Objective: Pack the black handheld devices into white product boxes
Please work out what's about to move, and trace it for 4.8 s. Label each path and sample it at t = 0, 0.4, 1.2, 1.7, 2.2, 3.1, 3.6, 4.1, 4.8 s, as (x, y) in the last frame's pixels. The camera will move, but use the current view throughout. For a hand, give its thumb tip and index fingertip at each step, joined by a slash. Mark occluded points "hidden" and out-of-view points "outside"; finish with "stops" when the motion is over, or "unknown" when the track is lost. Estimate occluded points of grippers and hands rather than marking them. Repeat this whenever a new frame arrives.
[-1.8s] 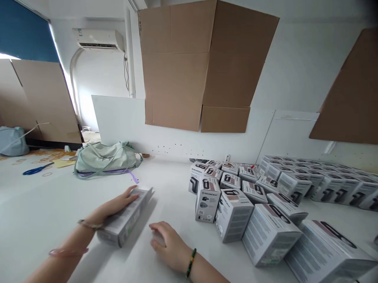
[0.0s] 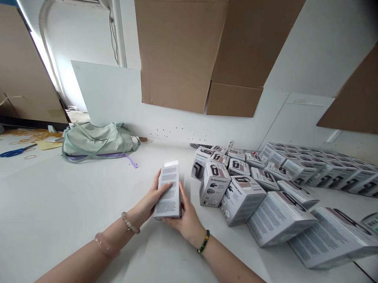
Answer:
white product box: (168, 191) (168, 186) (170, 185) (172, 183) (145, 168) (155, 177) (160, 186) (159, 191) (160, 199)
black handheld device: hidden hidden hidden hidden (172, 153) (184, 134) (166, 173) hidden hidden
left hand: (172, 179)/(163, 169) (170, 179)/(157, 164) (171, 183)/(161, 165) (170, 181)/(167, 169) (150, 165)/(131, 158) (158, 180)/(147, 155) (163, 183)/(162, 169) (164, 187)/(162, 185) (163, 187)/(158, 169)
right hand: (162, 221)/(179, 181) (168, 209)/(180, 181) (166, 213)/(174, 188) (169, 209)/(178, 184) (175, 198)/(175, 190) (194, 131)/(194, 124) (168, 158)/(164, 151) (156, 176)/(165, 153) (167, 186)/(158, 177)

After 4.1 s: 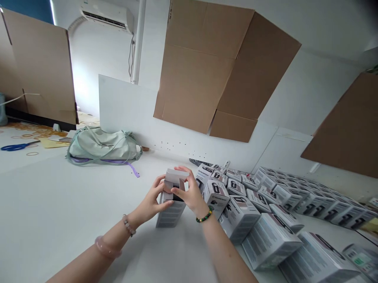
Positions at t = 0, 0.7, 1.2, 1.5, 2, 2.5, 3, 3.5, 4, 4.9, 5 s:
white product box: (172, 202) (174, 209) (176, 210) (178, 211) (194, 197) (232, 232) stops
white product box: hidden hidden hidden hidden hidden hidden hidden hidden hidden (166, 233) (170, 224)
left hand: (174, 199)/(171, 197) (173, 198)/(169, 181) (172, 199)/(176, 193) (174, 201)/(180, 195) (175, 218)/(175, 193) (177, 245)/(189, 227) (173, 220)/(178, 213) unknown
right hand: (171, 188)/(177, 167) (179, 197)/(171, 189) (181, 198)/(173, 194) (185, 198)/(175, 196) (168, 221)/(155, 211) (177, 212)/(175, 199) (197, 220)/(196, 216) (171, 245)/(171, 244) (172, 244)/(171, 245) (171, 240)/(167, 213) (172, 230)/(172, 207)

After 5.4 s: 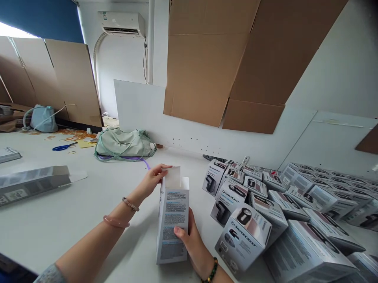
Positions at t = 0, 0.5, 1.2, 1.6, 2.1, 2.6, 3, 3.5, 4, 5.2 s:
white product box: (173, 222) (171, 225) (171, 225) (185, 209) (187, 218) (159, 175) (153, 185) (153, 191) (164, 215) (159, 242)
black handheld device: hidden hidden hidden hidden (191, 160) (191, 160) (181, 164) (182, 140) hidden hidden
left hand: (170, 170)/(172, 168) (169, 169)/(169, 168) (165, 163)/(168, 158) (182, 197)/(186, 169) (184, 206)/(193, 181) (156, 161)/(149, 148) (152, 164)/(151, 152) (157, 175)/(158, 154) (167, 212)/(169, 184) (150, 242)/(166, 220)
right hand: (175, 226)/(178, 205) (172, 229)/(176, 208) (172, 233)/(179, 203) (180, 220)/(199, 193) (187, 218)/(201, 190) (184, 184)/(188, 173) (188, 168)/(191, 165) (212, 141)/(209, 135) (173, 191)/(175, 188) (163, 269)/(157, 252)

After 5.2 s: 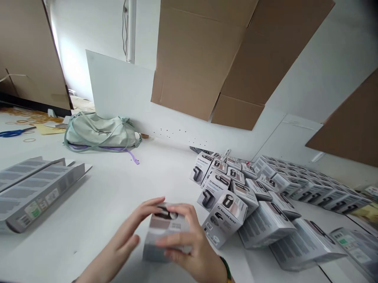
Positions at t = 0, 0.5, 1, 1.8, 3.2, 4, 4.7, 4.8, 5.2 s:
white product box: (164, 234) (215, 233) (260, 231) stops
white product box: (46, 197) hidden hidden (168, 253) (151, 262) (166, 240) (168, 219) stops

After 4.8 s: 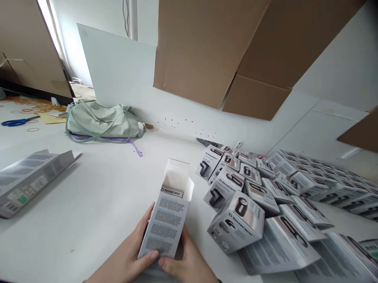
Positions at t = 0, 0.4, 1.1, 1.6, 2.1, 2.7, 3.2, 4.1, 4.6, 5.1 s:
white product box: (166, 220) (163, 225) (147, 226) (153, 214) (156, 213) (152, 223) (158, 235) (202, 192) stops
white product box: (32, 181) (32, 181) (32, 181) (32, 181) (32, 181) (32, 181) (32, 181) (32, 181) (26, 186) (110, 208)
black handheld device: hidden hidden (190, 145) (182, 145) (177, 142) (109, 264) hidden hidden hidden hidden
left hand: (156, 248)/(155, 206) (154, 246)/(154, 206) (144, 227)/(137, 195) (143, 229)/(124, 197) (142, 227)/(126, 198) (148, 238)/(136, 212) (144, 249)/(138, 222) unknown
right hand: (157, 269)/(167, 214) (158, 266)/(166, 218) (174, 233)/(170, 204) (177, 147)/(183, 142) (189, 133)/(188, 130) (148, 213)/(141, 217) (151, 243)/(154, 198) (172, 273)/(156, 267) (161, 263)/(150, 269) (140, 274)/(159, 217)

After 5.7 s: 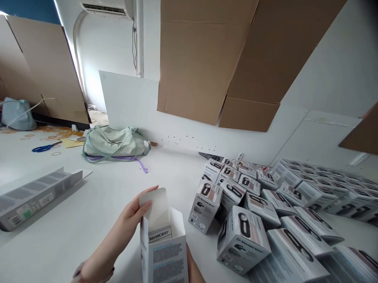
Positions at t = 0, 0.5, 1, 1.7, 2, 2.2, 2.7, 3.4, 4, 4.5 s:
white product box: (205, 206) (205, 206) (205, 206) (205, 206) (205, 206) (205, 206) (205, 206) (203, 206) (208, 217) (208, 217)
white product box: (164, 248) (164, 249) (163, 253) (174, 243) (169, 237) (172, 231) (166, 231) (151, 243) (152, 246) (127, 238)
left hand: (152, 197)/(158, 189) (153, 196)/(156, 202) (158, 197)/(155, 205) (153, 279)/(149, 212) (158, 249)/(157, 213) (156, 241)/(160, 212) (154, 230)/(149, 210) (152, 227)/(146, 207) (152, 226)/(146, 207) (143, 225)/(121, 207)
right hand: outside/(167, 231) outside/(166, 234) outside/(159, 239) outside/(174, 227) (180, 270)/(180, 220) (180, 263)/(179, 217) (186, 242)/(183, 217) (201, 209)/(201, 190) (201, 212)/(197, 196) (180, 172)/(187, 161)

